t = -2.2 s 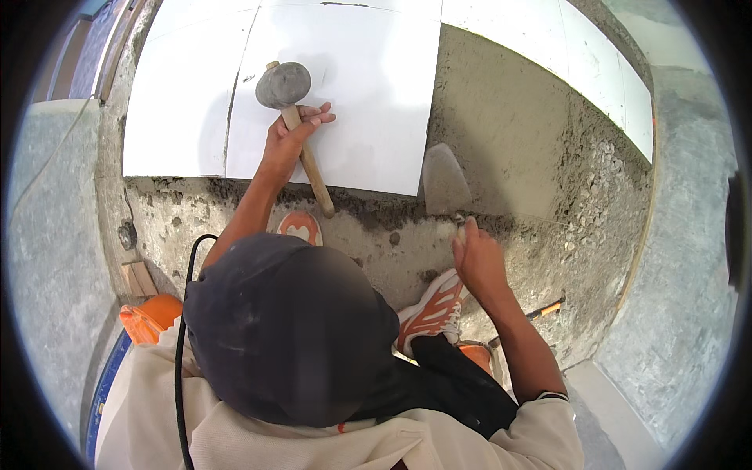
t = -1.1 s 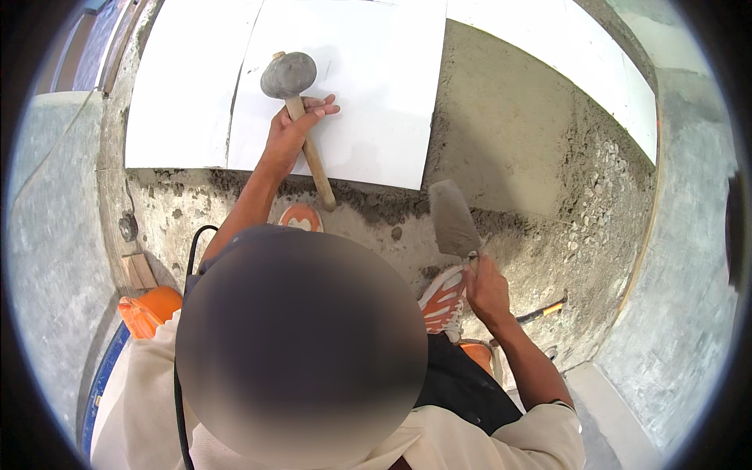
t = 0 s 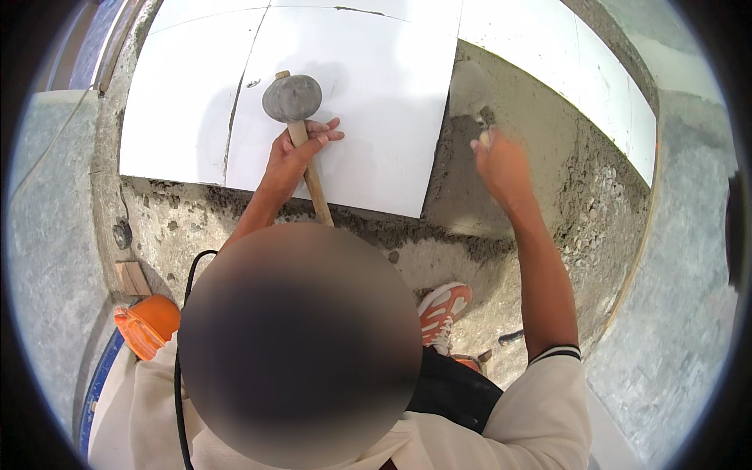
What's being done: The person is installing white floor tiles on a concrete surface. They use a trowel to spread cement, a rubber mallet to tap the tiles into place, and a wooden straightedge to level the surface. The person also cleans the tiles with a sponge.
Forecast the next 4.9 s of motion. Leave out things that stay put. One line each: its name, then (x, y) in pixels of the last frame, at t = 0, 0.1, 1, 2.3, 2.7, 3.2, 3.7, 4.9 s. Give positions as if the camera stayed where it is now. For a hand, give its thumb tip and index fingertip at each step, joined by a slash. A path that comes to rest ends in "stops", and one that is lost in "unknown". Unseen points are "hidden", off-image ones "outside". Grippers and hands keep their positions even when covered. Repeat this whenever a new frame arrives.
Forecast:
rubber mallet with wooden handle: (295, 117) (294, 116) (298, 113) (455, 149) (460, 165) (418, 165) (426, 123) (402, 122)
metal trowel with wooden handle: (476, 103) (470, 128) (463, 229) (585, 206) stops
left hand: (325, 137)/(325, 129) (324, 136)/(324, 128) (327, 134)/(325, 126) (340, 177)/(327, 133) (346, 192)/(333, 135) (347, 191)/(331, 133) (338, 218)/(329, 179) (328, 218)/(324, 188)
right hand: (475, 144)/(489, 136) (472, 171)/(487, 160) (469, 270)/(483, 250) (464, 206)/(471, 198) (451, 208)/(461, 195) (446, 208)/(451, 194) (431, 177)/(437, 171) (395, 158)/(401, 150)

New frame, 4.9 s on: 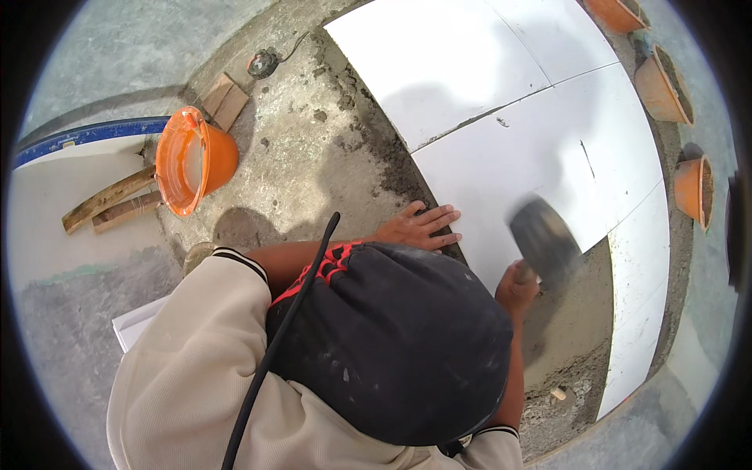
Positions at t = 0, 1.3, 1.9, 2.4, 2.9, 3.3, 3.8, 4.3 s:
rubber mallet with wooden handle: (538, 249) (508, 211) (592, 260) (559, 207) (593, 284) (583, 294) (565, 239) (522, 232)
left hand: (438, 252)/(459, 233) (433, 242)/(453, 225) (469, 218)/(485, 193) (467, 211)/(483, 187) (508, 194)/(521, 172) (509, 188)/(524, 171) (500, 185)/(514, 165) (444, 247)/(456, 212)
right hand: (513, 264)/(519, 262) (507, 268)/(514, 262) (535, 260)/(542, 261) (524, 247)/(535, 250) (527, 264)/(529, 266) (518, 260)/(520, 262) (520, 262)/(529, 265) (504, 273)/(513, 269)

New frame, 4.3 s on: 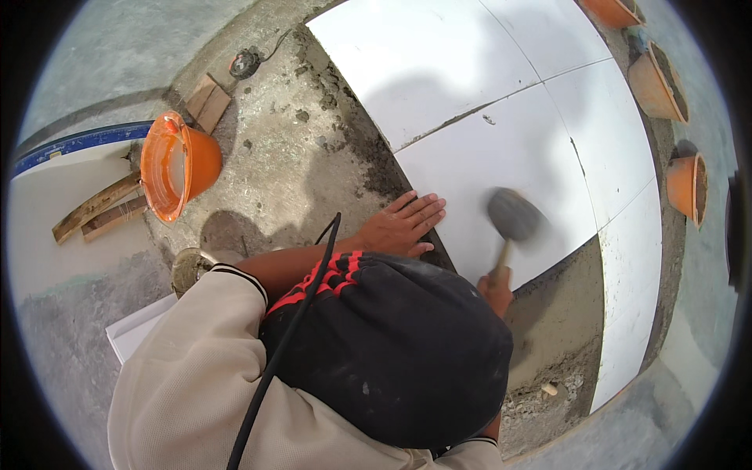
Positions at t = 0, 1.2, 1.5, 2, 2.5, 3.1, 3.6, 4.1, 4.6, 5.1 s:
rubber mallet with wooden handle: (511, 230) (547, 272) (531, 267) (546, 270) (554, 241) (588, 234) (583, 192) (580, 189) (572, 177) (555, 164)
left hand: (431, 246)/(443, 210) (459, 249)/(482, 219) (474, 243)/(496, 216) (523, 170)/(520, 138) (522, 173)/(521, 140) (526, 179)/(519, 155) (528, 230)/(546, 209) (527, 230)/(538, 209) (528, 229)/(535, 207) (522, 228)/(529, 207)
right hand: (493, 272)/(502, 267) (515, 299)/(525, 298) (508, 294)/(520, 292) (551, 292)/(561, 288) (564, 278)/(572, 272) (561, 242)/(568, 241) (563, 226)/(557, 229) (551, 206)/(549, 210) (552, 203)/(550, 208) (541, 202)/(542, 209)

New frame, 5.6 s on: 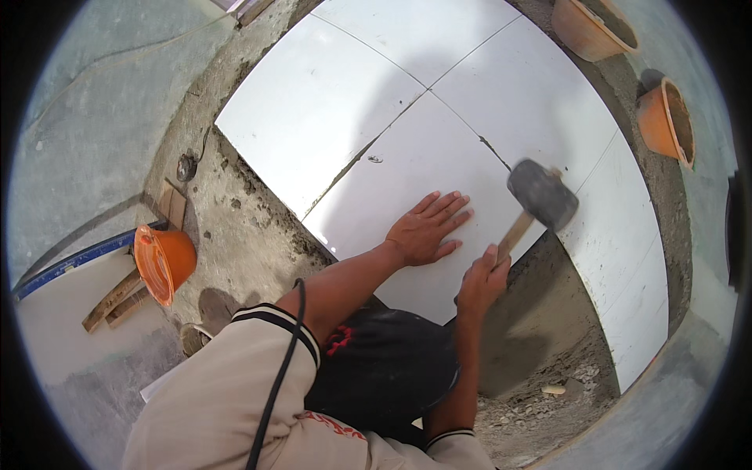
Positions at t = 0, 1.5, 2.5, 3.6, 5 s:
rubber mallet with wooden handle: (532, 210) (490, 193) (472, 294) (496, 276) (478, 210)
left hand: (458, 244)/(468, 211) (424, 226)/(420, 188) (472, 176)/(480, 145) (474, 182)/(486, 157) (426, 281)/(440, 251)
right hand: (491, 248)/(488, 252) (454, 237)/(461, 242) (458, 331)/(467, 326) (473, 294)/(482, 298) (461, 256)/(472, 259)

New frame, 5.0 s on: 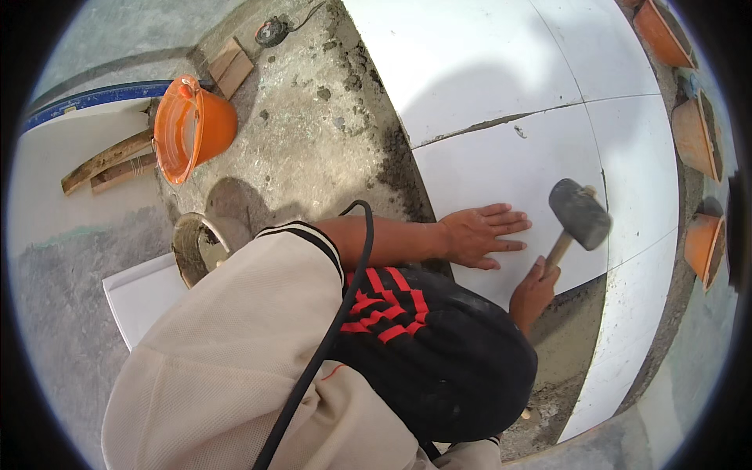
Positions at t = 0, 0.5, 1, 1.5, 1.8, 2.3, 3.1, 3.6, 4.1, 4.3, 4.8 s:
rubber mallet with wooden handle: (571, 228) (603, 262) (605, 268) (577, 234) (579, 247) (566, 303) (557, 302) (522, 300) (522, 292) (535, 304) (574, 369)
left hand: (499, 270)/(524, 247) (501, 267)/(527, 244) (511, 257)/(538, 227) (510, 259)/(536, 229) (511, 255)/(537, 226) (589, 149)/(590, 111) (571, 153)/(576, 116) (594, 267)/(610, 256) (578, 256)/(595, 244) (582, 197)/(592, 173) (499, 222)/(526, 217)
right hand: (540, 262)/(541, 268) (553, 264)/(556, 266) (558, 275)/(544, 274) (543, 257)/(538, 262) (546, 270)/(541, 275) (524, 311)/(509, 316) (515, 311)/(504, 310) (489, 307)/(478, 304) (487, 303)/(477, 300) (495, 308)/(487, 303) (535, 394)/(525, 391)

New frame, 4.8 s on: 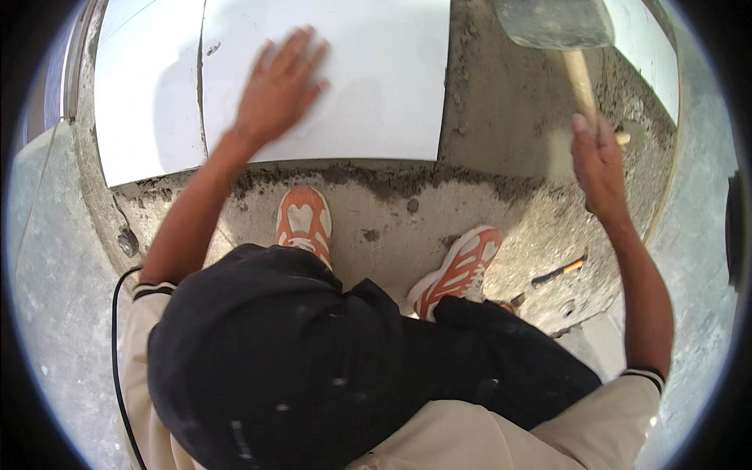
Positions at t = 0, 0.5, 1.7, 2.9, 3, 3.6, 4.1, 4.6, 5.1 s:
rubber mallet with wooden handle: (568, 42) (566, 176) (410, 76) (541, 211) (540, 211) (416, 22) (444, 38) (422, 19) (376, 6)
left hand: (318, 80)/(323, 45) (360, 213)/(367, 188) (287, 169)/(258, 141) (280, 138)/(269, 143) (284, 130)/(272, 136) (358, 71)/(335, 32) (355, 52)/(329, 17) (342, 112)/(321, 74) (250, 167)/(216, 156)
right hand: (577, 118)/(570, 127) (545, 225)/(537, 232) (446, 124)/(465, 117) (554, 249)/(570, 242) (552, 249)/(568, 241) (419, 89)/(419, 105) (421, 93)/(421, 109) (414, 88)/(417, 94) (386, 88)/(398, 93)

